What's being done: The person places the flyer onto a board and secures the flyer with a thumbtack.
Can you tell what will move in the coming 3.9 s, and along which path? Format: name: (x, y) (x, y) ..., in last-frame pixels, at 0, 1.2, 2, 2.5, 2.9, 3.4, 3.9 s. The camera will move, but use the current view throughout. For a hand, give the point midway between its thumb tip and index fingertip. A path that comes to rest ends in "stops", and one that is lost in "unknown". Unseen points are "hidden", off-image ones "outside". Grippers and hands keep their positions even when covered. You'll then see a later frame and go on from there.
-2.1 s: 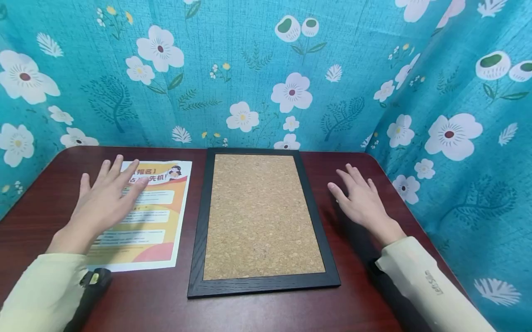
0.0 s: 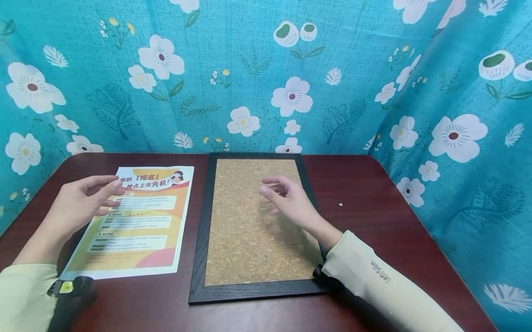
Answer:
left hand: (121, 181) (105, 193) (102, 194) (100, 196) (99, 197) (101, 200) unknown
right hand: (265, 184) (239, 191) (226, 194) (217, 196) (212, 198) (209, 197) (204, 197)

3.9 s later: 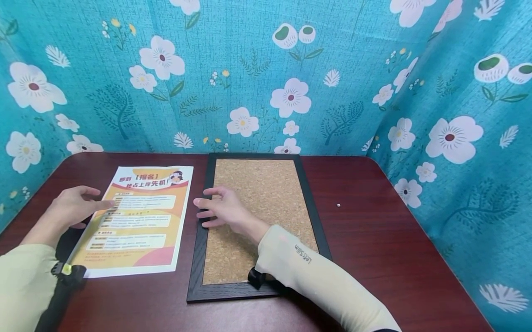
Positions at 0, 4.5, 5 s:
right hand: (203, 197) (186, 201) (186, 201)

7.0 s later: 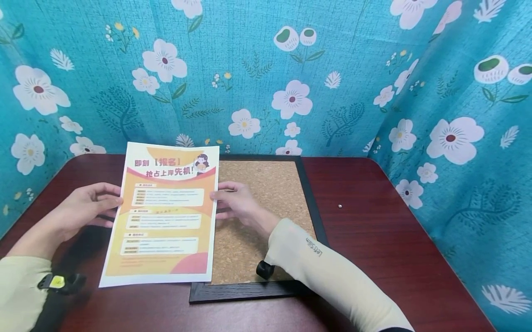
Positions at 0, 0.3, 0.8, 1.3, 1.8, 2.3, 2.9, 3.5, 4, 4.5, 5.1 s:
orange and yellow printed flyer: (167, 209) (175, 209) (192, 207) (207, 208) (218, 208) (229, 209) (244, 207) (255, 205) (260, 204) stops
left hand: (129, 196) (138, 197) (152, 196) (166, 197) (178, 198) (190, 198) (206, 197) (217, 195) (223, 193) stops
right hand: (214, 193) (222, 192) (237, 188) (250, 187) (262, 187) (273, 188) (286, 188) (295, 188) (300, 187) stops

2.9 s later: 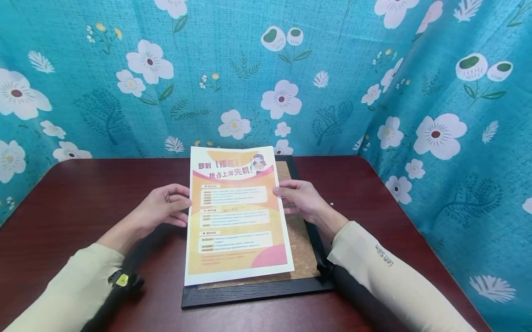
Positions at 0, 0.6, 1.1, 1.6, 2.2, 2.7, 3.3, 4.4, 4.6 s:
orange and yellow printed flyer: (235, 208) (246, 206) (251, 205) (254, 205) (252, 206) (253, 208) stops
left hand: (196, 199) (208, 197) (214, 195) (216, 194) (216, 194) (216, 195) (217, 198) (212, 202) (208, 200)
right hand: (277, 188) (286, 187) (291, 187) (295, 186) (292, 185) (293, 186) (293, 188) (300, 190) (305, 189)

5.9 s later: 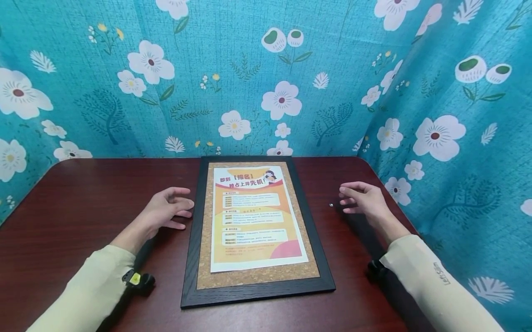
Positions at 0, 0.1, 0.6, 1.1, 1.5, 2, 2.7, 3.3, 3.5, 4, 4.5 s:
small white thumbtack: (331, 205) (331, 205) (331, 205) (331, 205) (331, 205) (332, 205) (332, 205) (321, 208) stops
right hand: (347, 188) (348, 189) (347, 195) (342, 198) (339, 202) (337, 204) (337, 205) (336, 205) (336, 205) (328, 206) (326, 208)

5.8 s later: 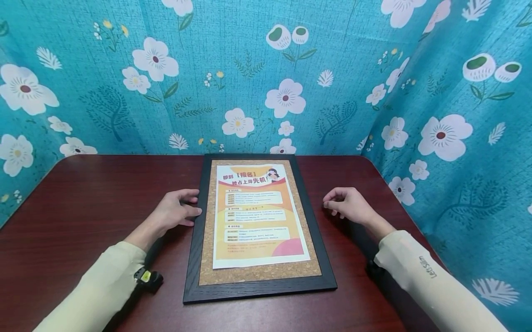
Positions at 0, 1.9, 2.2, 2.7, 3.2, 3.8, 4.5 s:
small white thumbtack: (324, 203) (322, 201) (322, 200) (318, 196) (310, 192) (298, 187) (282, 179)
right hand: (329, 203) (327, 203) (327, 201) (325, 197) (316, 192) (303, 187) (287, 178)

